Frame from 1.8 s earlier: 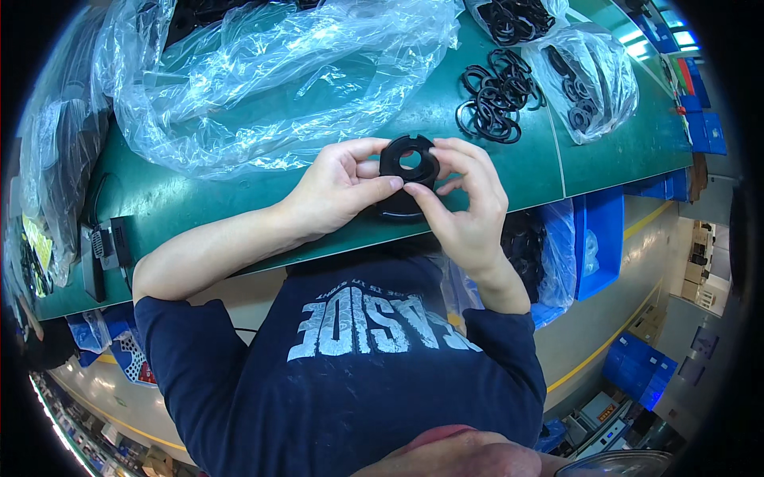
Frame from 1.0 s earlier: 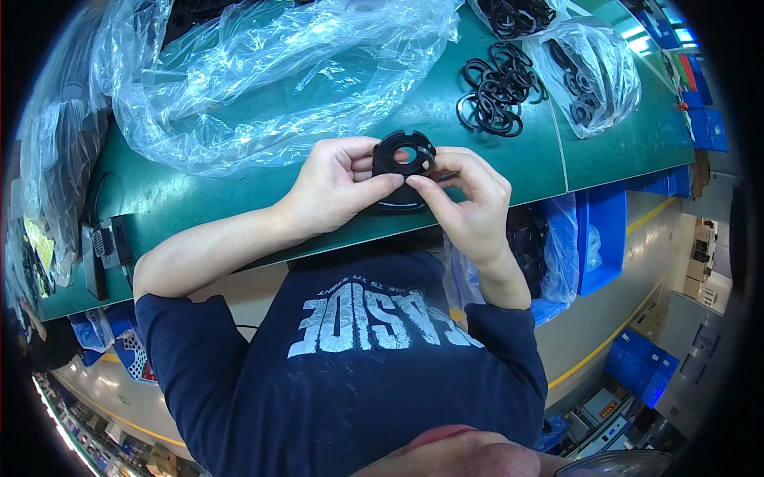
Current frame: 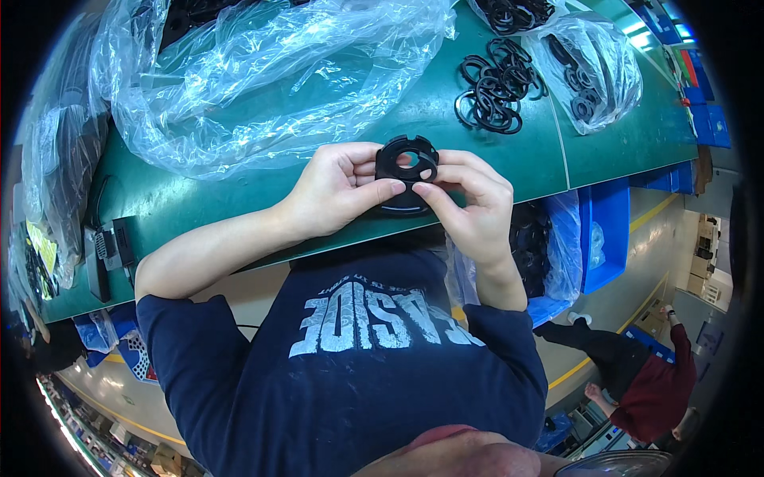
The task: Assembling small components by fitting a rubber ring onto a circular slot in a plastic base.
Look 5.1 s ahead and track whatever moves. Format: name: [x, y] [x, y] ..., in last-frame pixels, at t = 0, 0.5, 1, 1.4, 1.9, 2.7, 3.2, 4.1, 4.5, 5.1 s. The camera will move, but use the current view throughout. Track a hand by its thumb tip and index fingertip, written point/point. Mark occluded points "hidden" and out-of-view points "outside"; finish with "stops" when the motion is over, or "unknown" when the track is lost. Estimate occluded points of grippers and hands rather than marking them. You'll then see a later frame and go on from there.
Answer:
black plastic base with round hole: [406, 174] [398, 172] [404, 185] [398, 190] [386, 200] [408, 205] [408, 188] [414, 189] [409, 212] [407, 222]
black split ring: [407, 162] [400, 158] [399, 169] [396, 167] [381, 171] [400, 170] [408, 170] [406, 169] [401, 178] [404, 190]
left hand: [398, 186]/[408, 162] [394, 178]/[402, 156] [402, 196]/[417, 141] [400, 174]/[415, 159] [393, 171]/[400, 164] [398, 178]/[410, 163] [399, 188]/[413, 159] [399, 186]/[413, 145] [399, 182]/[411, 169] [395, 186]/[406, 180]
right hand: [419, 186]/[422, 175] [413, 177]/[432, 150] [426, 166]/[432, 157] [418, 176]/[425, 167] [406, 179]/[406, 169] [419, 170]/[415, 166] [421, 162]/[432, 144] [433, 168]/[438, 159] [420, 184]/[424, 176] [412, 195]/[407, 186]

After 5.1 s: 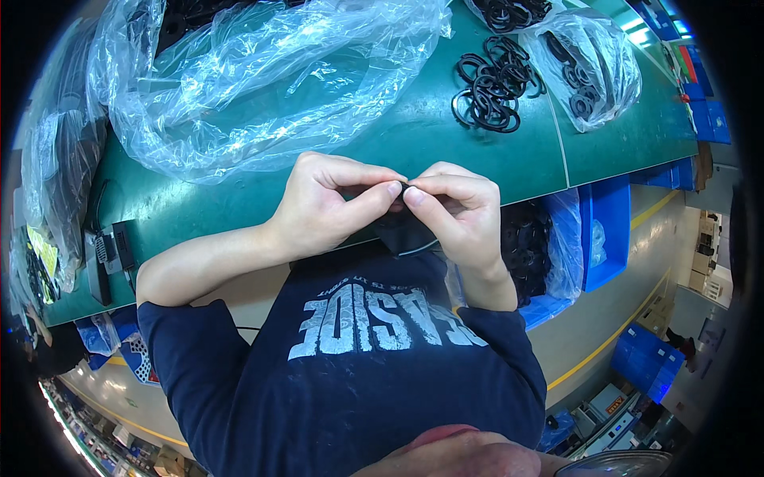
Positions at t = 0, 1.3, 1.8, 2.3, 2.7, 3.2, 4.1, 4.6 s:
black plastic base with round hole: [405, 223] [417, 189] [419, 194] [420, 198] [413, 223] [444, 251] [498, 276] hidden
black split ring: [401, 191] [415, 168] [418, 174] [421, 180] [411, 196] [443, 242] hidden hidden
left hand: [391, 187]/[403, 181] [398, 186]/[413, 167] [401, 192]/[416, 174] [403, 181]/[417, 172] [402, 191]/[413, 199] [399, 207]/[419, 198] [385, 209]/[400, 206] [404, 223]/[417, 219]
right hand: [409, 196]/[404, 187] [418, 177]/[421, 149] [430, 169]/[433, 144] [416, 198]/[421, 159] [418, 193]/[411, 183] [466, 239]/[462, 222] [504, 270]/[517, 278] [517, 262]/[525, 265]

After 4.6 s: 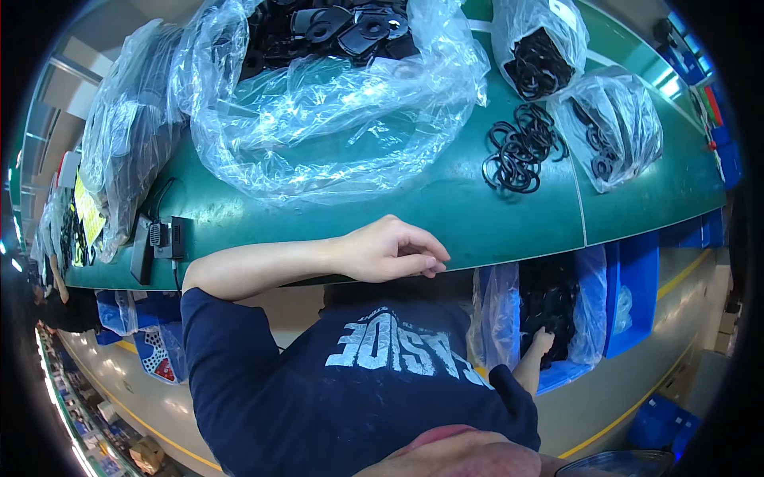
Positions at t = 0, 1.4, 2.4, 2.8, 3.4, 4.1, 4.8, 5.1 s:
black plastic base with round hole: hidden [427, 226] [429, 235] [429, 234] [430, 234] [438, 222] [437, 240] [438, 244]
flat black washer: hidden hidden [586, 116] [566, 120] [578, 120] [443, 202] [443, 225] [445, 232]
left hand: [432, 261]/[444, 260] [427, 210]/[438, 206] [433, 218]/[442, 221] [433, 216]/[442, 221] [431, 217]/[442, 220] [433, 209]/[443, 196] [435, 223]/[450, 220] [435, 230]/[450, 227]
right hand: [542, 327]/[549, 331] [585, 132]/[587, 126] [597, 120]/[595, 117] [577, 126]/[579, 125] [587, 126]/[586, 126] [460, 200]/[465, 187] [513, 192]/[521, 180] [516, 190]/[521, 184]

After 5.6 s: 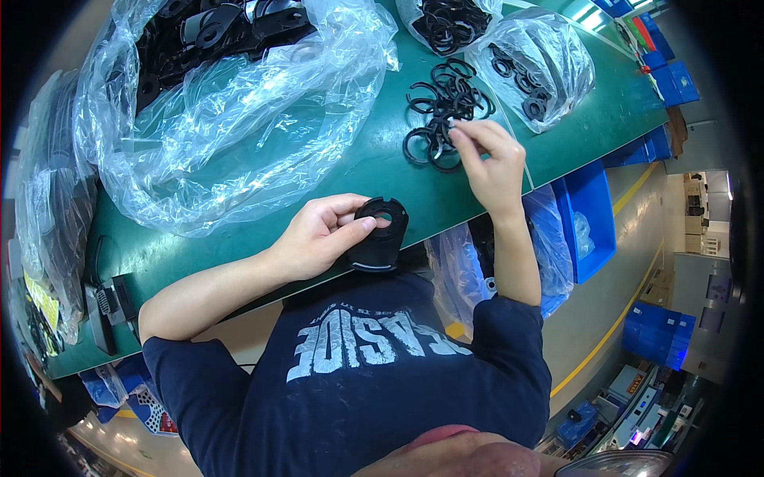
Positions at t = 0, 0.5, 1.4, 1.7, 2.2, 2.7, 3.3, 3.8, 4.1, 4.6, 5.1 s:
black plastic base with round hole: [378, 234] [378, 235] [376, 229] [376, 231] [374, 223] [374, 213] [378, 209] [375, 219] [380, 228] [382, 232] [372, 207]
flat black washer: [382, 219] [383, 221] [379, 212] [379, 213] [374, 204] [372, 195] [376, 191] [375, 200] [374, 198] [373, 194] [372, 191]
black split ring: hidden hidden hidden hidden [410, 188] [414, 185] [375, 189] [375, 198] [380, 208] [385, 212] [372, 193]
right hand: [456, 132]/[457, 124] [450, 102]/[449, 96] [421, 197]/[409, 183] [427, 178]/[420, 165] [420, 209]/[416, 193] [413, 201]/[424, 158] [379, 214]/[390, 171] [379, 215]/[384, 175] [380, 196]/[375, 181] [376, 200]/[373, 189] [385, 211]/[395, 176]

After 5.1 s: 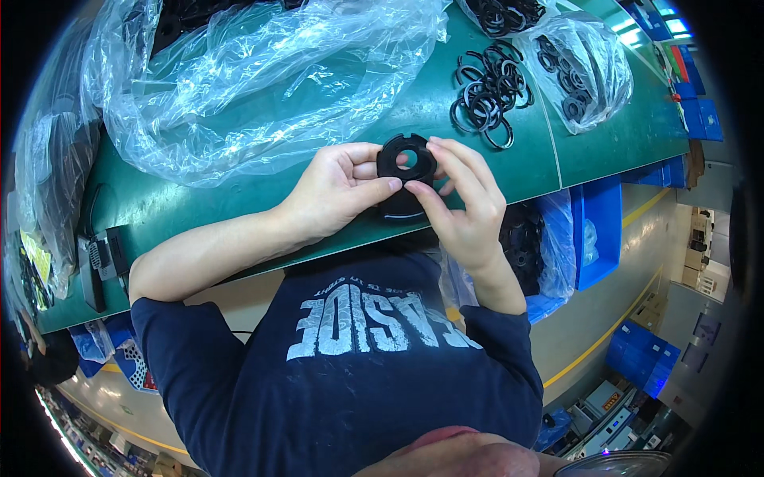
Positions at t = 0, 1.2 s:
flat black washer: [406, 160] [411, 175]
left hand: [398, 183]/[410, 162] [403, 201]/[413, 149]
right hand: [416, 184]/[434, 148] [432, 178]/[441, 162]

